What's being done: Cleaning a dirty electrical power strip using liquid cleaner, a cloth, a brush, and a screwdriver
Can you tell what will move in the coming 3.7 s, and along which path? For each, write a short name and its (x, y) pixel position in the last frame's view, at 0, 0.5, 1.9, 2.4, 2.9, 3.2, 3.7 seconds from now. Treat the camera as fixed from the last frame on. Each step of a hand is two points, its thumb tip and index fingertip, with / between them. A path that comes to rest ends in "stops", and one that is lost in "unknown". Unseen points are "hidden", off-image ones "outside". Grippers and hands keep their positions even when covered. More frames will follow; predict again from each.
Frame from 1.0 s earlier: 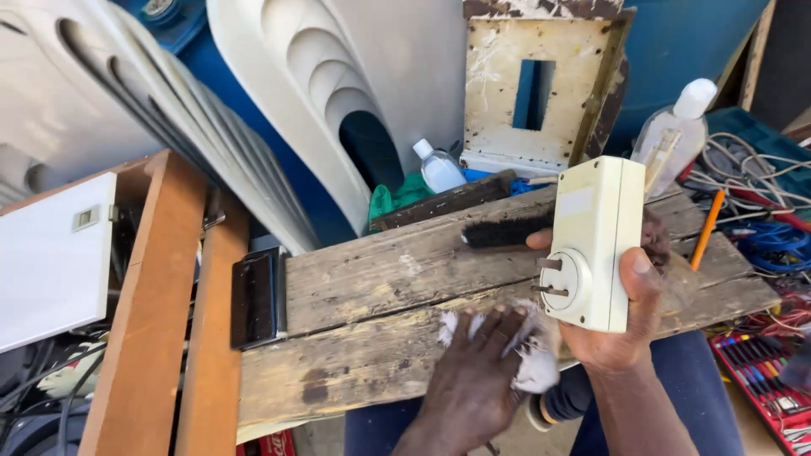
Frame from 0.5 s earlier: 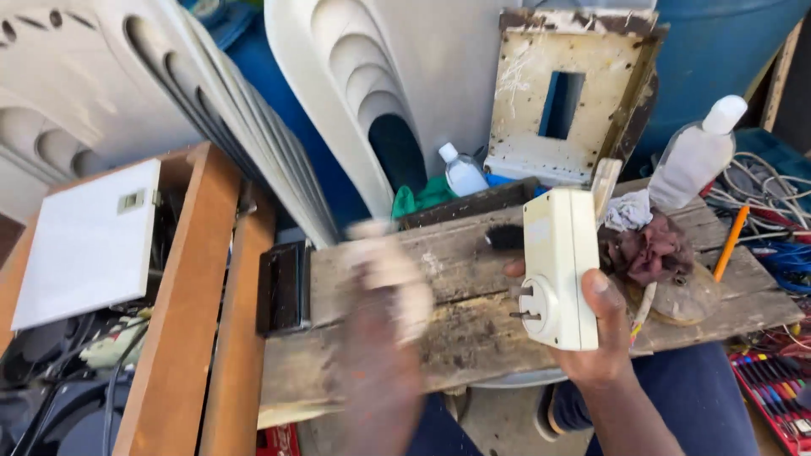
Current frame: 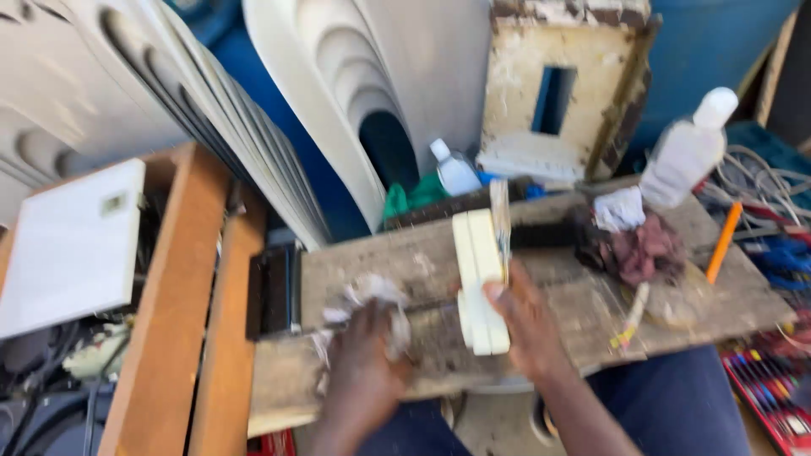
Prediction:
cream plug-in socket adapter: (480, 281) (433, 312) (453, 326) (460, 327) (445, 336) (450, 335) (453, 334)
frayed whitish cloth: (367, 314) (353, 347) stops
clear-handled screwdriver: (502, 228) (473, 260) (538, 289) (520, 279) (510, 289) (506, 292) (494, 296)
left hand: (402, 359)/(382, 310) (400, 299)/(435, 289) (466, 362)/(420, 299) (464, 357)/(453, 296) (498, 353)/(476, 284) (497, 343)/(485, 283) (499, 343)/(486, 282)
right hand: (488, 296)/(471, 272) (478, 294)/(460, 279) (535, 288)/(541, 266) (537, 264)/(552, 214) (521, 287)/(534, 237) (519, 290)/(531, 246) (507, 289)/(520, 247)

